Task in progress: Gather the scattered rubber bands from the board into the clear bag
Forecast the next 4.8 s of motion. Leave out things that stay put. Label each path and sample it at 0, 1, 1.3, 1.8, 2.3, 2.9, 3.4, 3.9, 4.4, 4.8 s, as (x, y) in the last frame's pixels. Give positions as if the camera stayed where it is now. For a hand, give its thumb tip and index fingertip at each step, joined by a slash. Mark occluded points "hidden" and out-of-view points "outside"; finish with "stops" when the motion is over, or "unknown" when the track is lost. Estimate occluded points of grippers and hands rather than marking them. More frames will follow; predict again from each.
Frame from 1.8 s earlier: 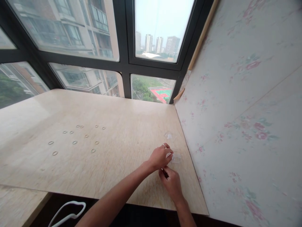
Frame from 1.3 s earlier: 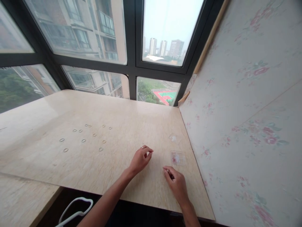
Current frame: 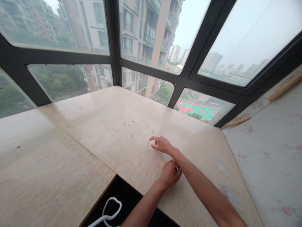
thin rubber band: (148, 143) (205, 164) (246, 192) (249, 196) hidden hidden hidden hidden hidden hidden
thin dark rubber band: (119, 139) (119, 139) (119, 139) (119, 139) (119, 139) (119, 140) (119, 141) (120, 144) (150, 147) (183, 158)
left hand: (179, 169)/(181, 171) (180, 166)/(183, 167) (182, 167)/(184, 168) (183, 166)/(184, 167) (180, 164)/(180, 164) (122, 141)/(124, 137) (120, 141)/(120, 143) (119, 146)/(118, 146) (152, 147)/(150, 148) (185, 158)/(182, 157)
right hand: (153, 145)/(150, 141) (204, 162)/(205, 165) (247, 189)/(246, 194) (252, 196)/(246, 197) (225, 202)/(217, 201) (220, 207)/(214, 202) (219, 206)/(213, 202) (219, 206)/(213, 201) (221, 205)/(213, 201) (223, 203)/(214, 201)

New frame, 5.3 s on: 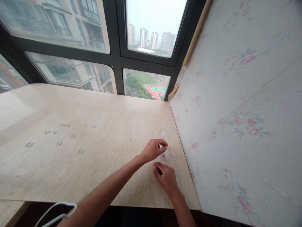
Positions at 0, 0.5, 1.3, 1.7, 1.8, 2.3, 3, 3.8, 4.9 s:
thin rubber band: (74, 136) (74, 136) (74, 136) (74, 136) (74, 136) (87, 141) (122, 139) (175, 151) hidden
left hand: (166, 147)/(168, 147) (154, 143)/(157, 142) (125, 148)/(129, 148) unknown
right hand: (156, 166)/(152, 166) (155, 166)/(152, 168) (116, 147)/(117, 145) (70, 141)/(68, 137) (69, 140)/(69, 137) (83, 143)/(87, 140) (118, 135)/(121, 139) (175, 151)/(175, 150) (156, 168)/(158, 166)

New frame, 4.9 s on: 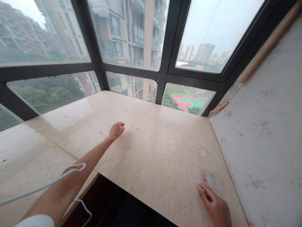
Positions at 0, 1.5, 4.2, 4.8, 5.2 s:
thin rubber band: (132, 126) hidden (133, 126) (134, 134) (156, 142)
left hand: (125, 128)/(127, 126) (148, 134)/(149, 134) (175, 158)/(176, 157) unknown
right hand: (198, 188)/(197, 186) (199, 187)/(196, 186) (133, 127)/(134, 128) (134, 134)/(135, 133) (156, 137)/(156, 140)

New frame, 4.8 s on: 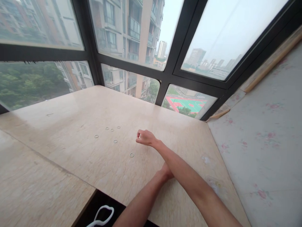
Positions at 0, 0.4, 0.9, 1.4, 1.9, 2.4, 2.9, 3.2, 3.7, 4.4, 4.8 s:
thin rubber band: (137, 139) (166, 151) (209, 171) (228, 186) hidden hidden hidden hidden hidden hidden hidden
thin dark rubber band: (132, 155) (132, 155) (132, 155) (132, 155) (132, 155) (132, 155) (132, 157) (136, 156) (151, 165) (223, 186) hidden
right hand: (138, 140)/(139, 138) (166, 146)/(167, 149) (211, 170)/(208, 172) (232, 185)/(227, 185) (225, 204)/(220, 203) (231, 208)/(221, 201) (221, 209)/(220, 215) (222, 209)/(221, 216) (224, 208)/(223, 218) (226, 208)/(221, 214) (226, 208)/(221, 215)

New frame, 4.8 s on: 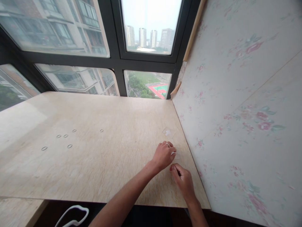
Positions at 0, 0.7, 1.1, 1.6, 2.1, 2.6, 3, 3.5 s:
thin rubber band: (101, 131) (101, 131) (101, 131) (101, 131) (101, 131) (101, 132) (102, 134) (133, 138)
left hand: (175, 153)/(176, 154) (153, 150)/(155, 151) (146, 151)/(149, 152) (145, 152)/(148, 153) (138, 153)/(141, 154) (98, 133)/(100, 132) (99, 134)/(99, 137) (130, 140)/(131, 140)
right hand: (172, 166)/(171, 173) (186, 165)/(187, 163) (188, 168)/(185, 171) (177, 153)/(177, 155) (163, 168)/(164, 168) (159, 172)/(161, 169) (158, 172)/(160, 170) (160, 170)/(159, 169)

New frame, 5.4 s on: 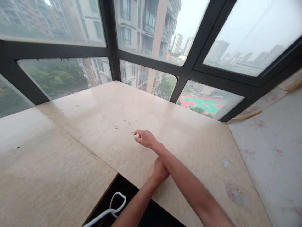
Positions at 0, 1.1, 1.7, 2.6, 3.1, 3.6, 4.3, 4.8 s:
thin dark rubber band: (133, 134) (179, 153) (258, 200) hidden hidden hidden hidden hidden
thin dark rubber band: (117, 127) (117, 127) (117, 127) (117, 127) (117, 129) (125, 133) (215, 172) hidden
left hand: (171, 161)/(171, 164) (174, 160)/(176, 162) (176, 161)/(176, 162) (156, 147)/(156, 147) (119, 129)/(118, 132) (126, 133)/(125, 133) (219, 176)/(218, 175) (247, 198)/(247, 195)
right hand: (137, 138)/(135, 136) (181, 153)/(183, 155) (262, 201)/(256, 200) (238, 215)/(230, 208) unknown

